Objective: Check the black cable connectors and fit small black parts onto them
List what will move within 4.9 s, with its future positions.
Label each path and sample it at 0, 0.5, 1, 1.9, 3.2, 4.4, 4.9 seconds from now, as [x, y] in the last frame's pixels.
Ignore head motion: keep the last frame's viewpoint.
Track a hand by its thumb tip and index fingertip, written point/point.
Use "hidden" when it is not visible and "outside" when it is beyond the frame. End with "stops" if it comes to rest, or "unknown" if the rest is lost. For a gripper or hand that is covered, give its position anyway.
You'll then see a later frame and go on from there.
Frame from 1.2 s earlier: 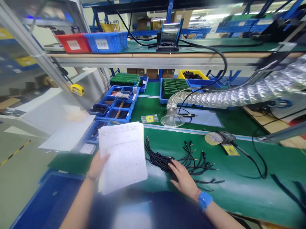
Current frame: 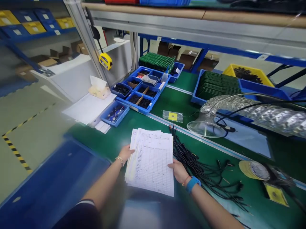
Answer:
thick stack of paper forms: [151, 161] [152, 141] [156, 138] [157, 137] [172, 150] [145, 152] [140, 152]
thin set of paper forms: hidden hidden hidden hidden [143, 146] hidden [162, 165]
left hand: [137, 150]/[136, 148] [131, 141]/[130, 143] [145, 145]/[148, 146] [138, 145]/[138, 141] [133, 141]/[132, 147] unknown
right hand: [167, 164]/[165, 160] [173, 158]/[170, 157] [178, 163]/[176, 159] [179, 163]/[177, 163] [184, 167]/[184, 161] [157, 152]/[156, 149] [197, 160]/[189, 152]

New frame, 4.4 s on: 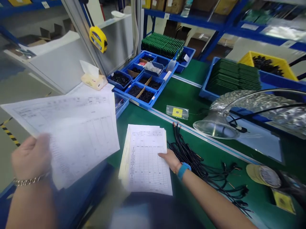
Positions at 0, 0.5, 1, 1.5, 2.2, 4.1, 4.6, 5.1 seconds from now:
thick stack of paper forms: [146, 159] [139, 155] [133, 152] [128, 149] [132, 144] stops
thin set of paper forms: hidden [163, 174] [302, 222] hidden hidden hidden hidden [192, 153]
black corded electric screwdriver: [238, 128] [238, 128] [238, 128] [238, 128] [238, 128] [238, 128] [239, 127] [268, 144]
right hand: [159, 154]/[157, 150] [216, 183]/[203, 168] unknown

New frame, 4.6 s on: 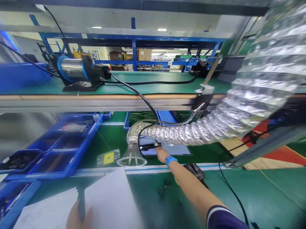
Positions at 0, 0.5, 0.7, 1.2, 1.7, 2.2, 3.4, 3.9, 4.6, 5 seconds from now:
thin set of paper forms: hidden [112, 205] [108, 221] stops
black corded electric screwdriver: [150, 146] [160, 153] [165, 182] outside outside outside hidden outside outside outside
right hand: [155, 154]/[154, 150] [157, 153]/[157, 155] [159, 181]/[155, 181] outside outside outside unknown

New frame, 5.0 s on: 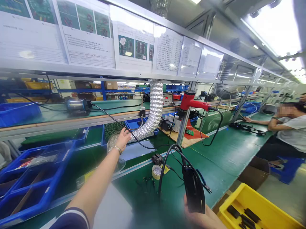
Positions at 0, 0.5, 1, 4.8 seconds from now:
black corded electric screwdriver: [166, 168] [154, 136] [142, 111] [124, 101]
left hand: [132, 133]/[128, 127] [133, 121]/[133, 121] [109, 120]/[111, 117] [111, 110]/[109, 111]

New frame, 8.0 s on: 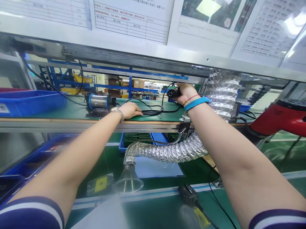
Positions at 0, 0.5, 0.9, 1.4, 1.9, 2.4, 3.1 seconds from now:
thin set of paper forms: [103, 214] [103, 214] [103, 214] outside outside outside [164, 158]
black corded electric screwdriver: [174, 93] [140, 98] [143, 107] stops
left hand: [143, 113]/[140, 114] [140, 115]/[140, 115] [140, 114]/[141, 115] outside outside [104, 214]/[110, 214] [146, 140]/[146, 138]
right hand: [174, 84]/[174, 79] [148, 105]/[139, 94] [138, 108]/[136, 102] outside outside outside/[178, 222] [225, 157]/[215, 151]

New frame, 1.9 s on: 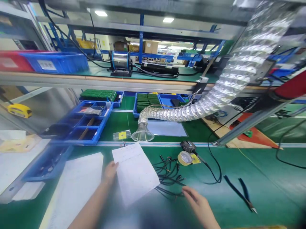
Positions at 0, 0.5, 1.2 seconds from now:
thin set of paper forms: [135, 172] [131, 159] [179, 113]
left hand: [120, 163]/[119, 165] [134, 139]/[136, 141] [163, 98]/[162, 98]
right hand: [185, 194]/[180, 191] [186, 153]/[181, 148] [232, 109]/[225, 106]

